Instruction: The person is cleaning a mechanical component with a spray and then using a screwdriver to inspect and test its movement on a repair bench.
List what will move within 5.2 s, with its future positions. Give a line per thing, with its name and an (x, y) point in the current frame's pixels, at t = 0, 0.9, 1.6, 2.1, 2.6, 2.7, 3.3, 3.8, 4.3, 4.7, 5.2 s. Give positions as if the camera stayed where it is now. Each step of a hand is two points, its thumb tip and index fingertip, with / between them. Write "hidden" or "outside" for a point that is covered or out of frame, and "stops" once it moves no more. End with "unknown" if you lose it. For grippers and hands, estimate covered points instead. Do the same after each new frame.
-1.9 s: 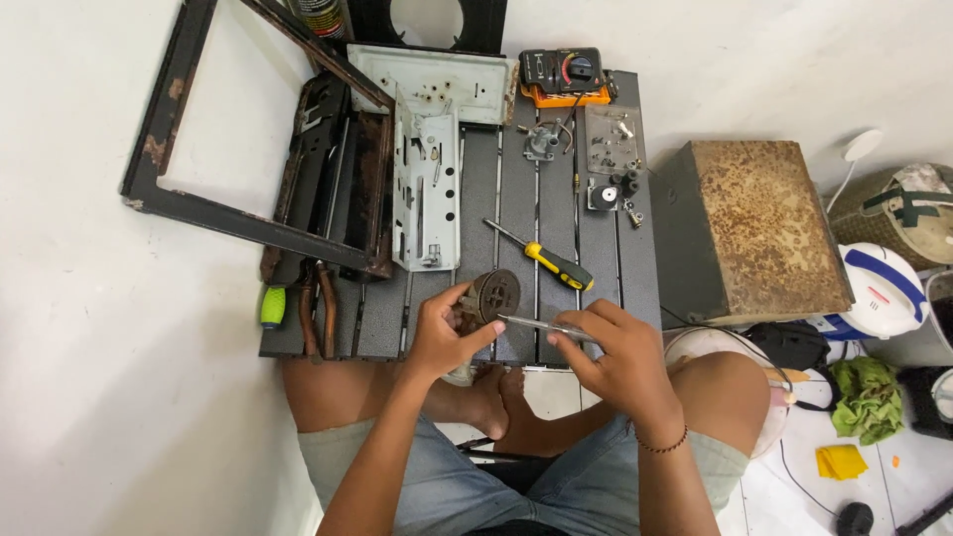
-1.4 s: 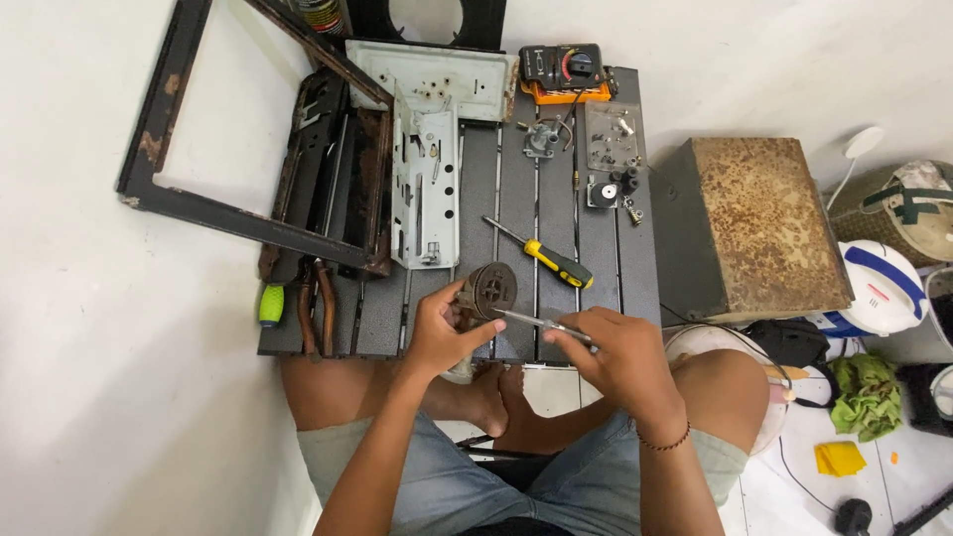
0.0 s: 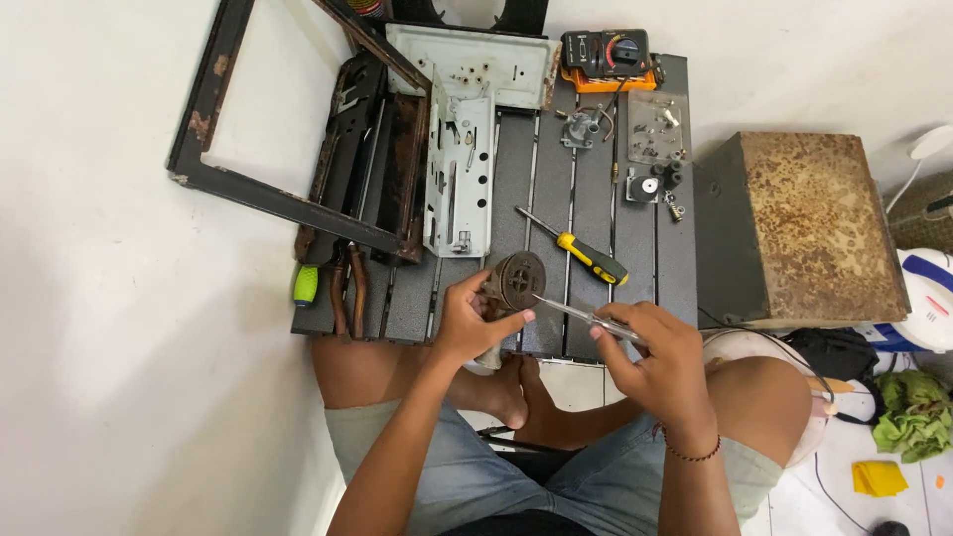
clear-handled tester screwdriver: (594, 319) (584, 320) (585, 318) (582, 315) (595, 309) (612, 310) (598, 313) stops
right hand: (596, 324)/(592, 314) (590, 324)/(585, 320) (580, 325)/(585, 319) (588, 312)/(600, 326) (591, 319)/(598, 317) (603, 313)/(611, 311) (595, 317)/(597, 312) stops

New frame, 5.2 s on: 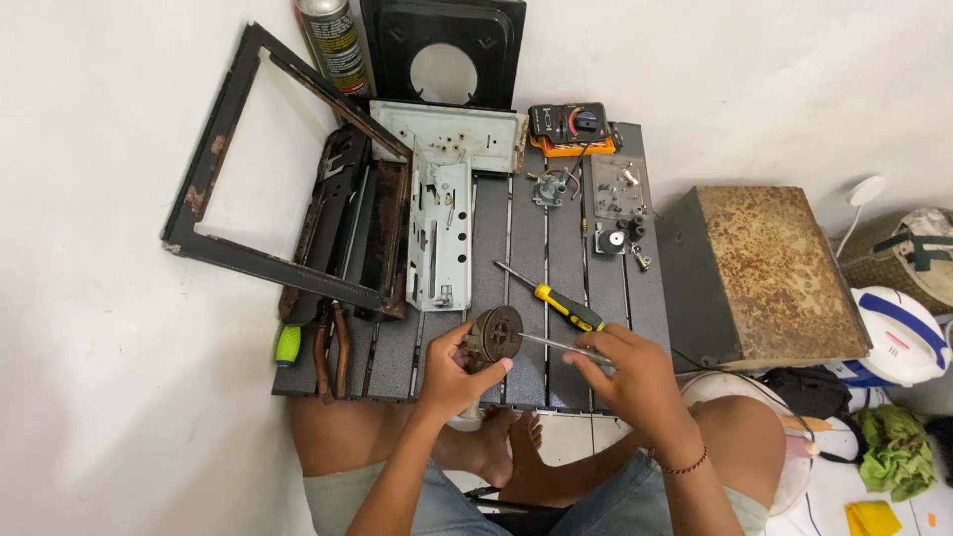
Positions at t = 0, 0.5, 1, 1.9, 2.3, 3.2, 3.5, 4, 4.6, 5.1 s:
clear-handled tester screwdriver: (578, 351) (580, 350) (579, 352) (579, 343) (577, 345) (581, 342) (577, 340) (583, 337) (582, 329) (565, 304)
right hand: (569, 351)/(576, 354) (566, 361)/(581, 348) (582, 363)/(577, 343) (576, 347)/(571, 341) (577, 348)/(574, 344) (587, 349)/(585, 342) (580, 349)/(583, 342) (593, 341)/(591, 337) (590, 327)/(602, 341) (569, 311)/(570, 300)

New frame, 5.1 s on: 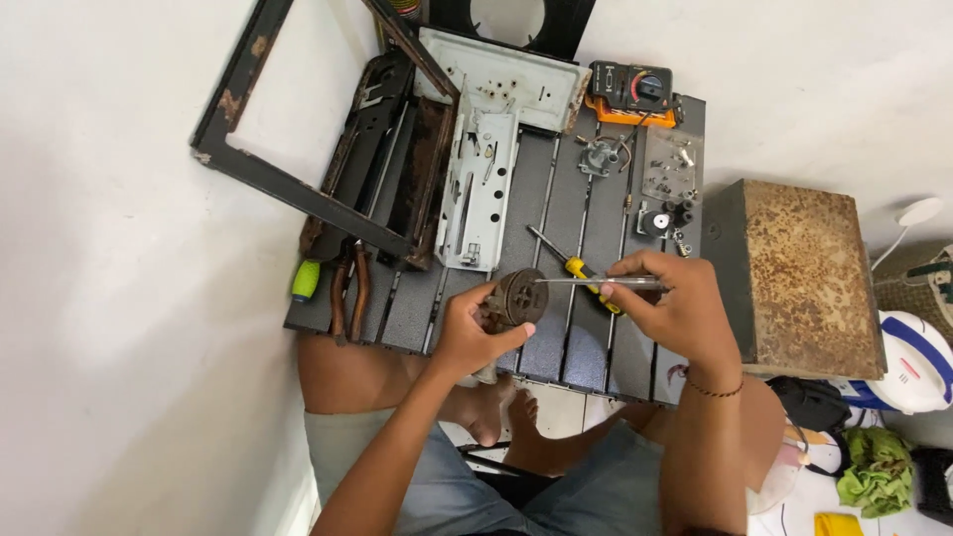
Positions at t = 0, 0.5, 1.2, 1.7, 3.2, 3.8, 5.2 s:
right hand: (605, 289)/(608, 278) (601, 266)/(642, 231) (604, 266)/(631, 241) (603, 268)/(620, 242) (606, 282)/(632, 234) (596, 279)/(624, 247) (620, 271)/(627, 240)

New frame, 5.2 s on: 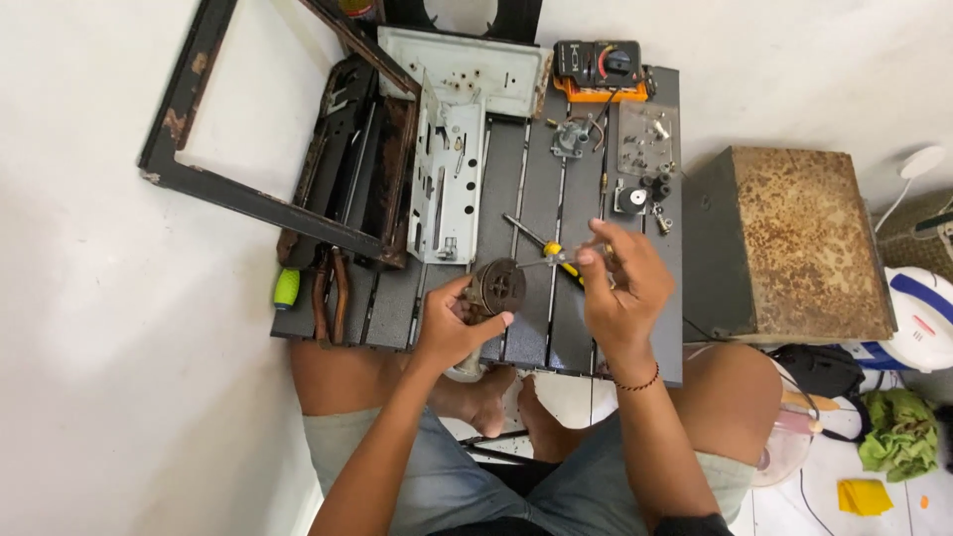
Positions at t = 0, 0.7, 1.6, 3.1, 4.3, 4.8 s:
rusty metal gas burner head: (493, 292) (475, 284) (445, 279) (445, 279) (478, 307) (468, 304)
clear-handled tester screwdriver: (569, 256) (543, 246) (536, 270) (542, 292) (560, 314) (591, 199)
left hand: (506, 315)/(495, 279) (488, 304)/(479, 280) (410, 267)/(470, 269) (421, 268)/(462, 284) (466, 292)/(492, 311) (457, 283)/(494, 305)
right hand: (590, 248)/(596, 216) (586, 242)/(593, 233) (570, 257)/(560, 263) (551, 299)/(539, 289) (576, 302)/(559, 302) (600, 204)/(595, 200)

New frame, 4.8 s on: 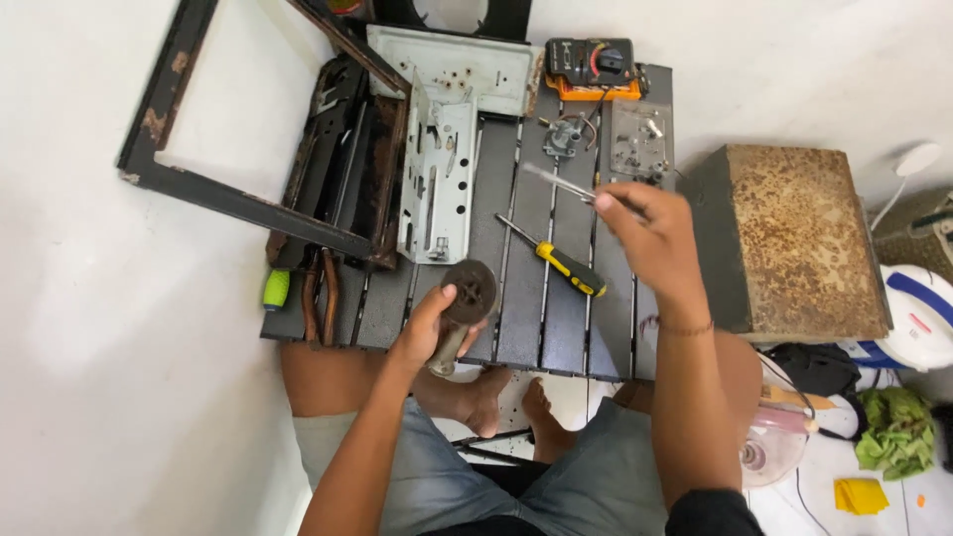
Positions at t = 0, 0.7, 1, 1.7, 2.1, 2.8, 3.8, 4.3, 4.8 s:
rusty metal gas burner head: (465, 299) (471, 282) (473, 284) (443, 296) (463, 307) (477, 319) stops
clear-handled tester screwdriver: (587, 194) (517, 265) (502, 273) (516, 286) (547, 268) (560, 259) (585, 254) (553, 269) (555, 268)
left hand: (453, 279)/(491, 300) (447, 264)/(480, 256) (467, 284)/(472, 247) (407, 265)/(466, 262) (448, 280)/(486, 276) (484, 319)/(509, 292) (496, 325)/(512, 299) stops
right hand: (596, 198)/(592, 194) (480, 301)/(483, 256) (472, 292)/(478, 249) (517, 287)/(502, 275) (536, 271)/(538, 255) (563, 244)/(563, 243) (583, 235)/(584, 238) (545, 251)/(553, 255) (549, 253)/(555, 255)

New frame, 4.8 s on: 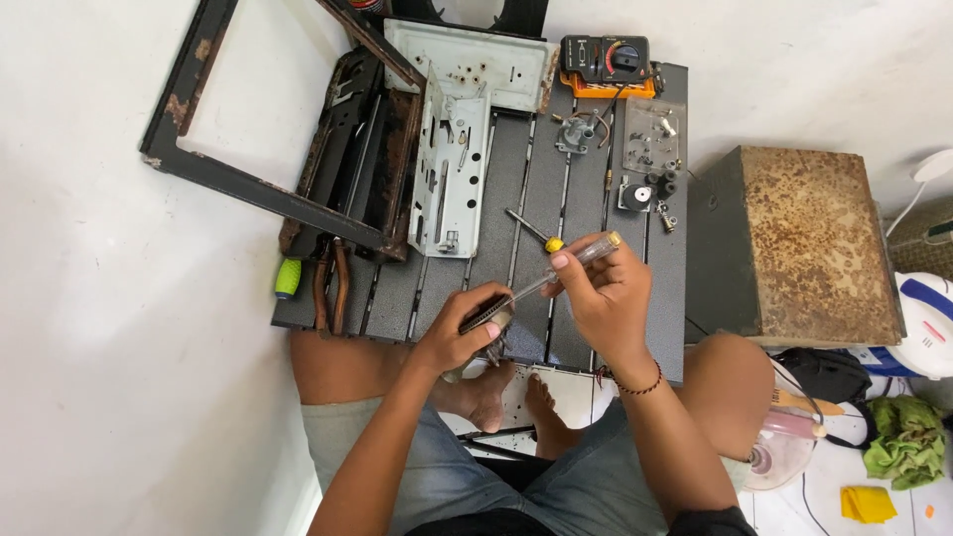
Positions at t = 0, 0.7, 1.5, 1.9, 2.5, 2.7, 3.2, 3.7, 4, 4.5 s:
rusty metal gas burner head: (487, 320) (487, 322) (487, 319) (486, 319) (459, 302) (455, 299) (456, 307) (454, 305) (458, 304) (463, 304)
clear-handled tester screwdriver: (563, 268) (561, 271) (559, 271) (556, 277) (549, 265) (536, 283) (510, 321) stops
left hand: (502, 328)/(518, 299) (501, 331)/(518, 301) (501, 329)/(518, 300) (499, 327)/(517, 301) (422, 263)/(486, 273) (420, 263)/(484, 271) (426, 268)/(487, 281) (425, 270)/(485, 282) (432, 270)/(488, 279) (439, 272)/(490, 276)
right hand: (558, 253)/(563, 255) (555, 256)/(562, 258) (553, 258)/(557, 259) (544, 270)/(553, 269) (543, 268)/(545, 254) (530, 289)/(532, 277) (490, 325)/(488, 324) (493, 334)/(489, 335) (500, 329)/(494, 329) (495, 330)/(489, 325)

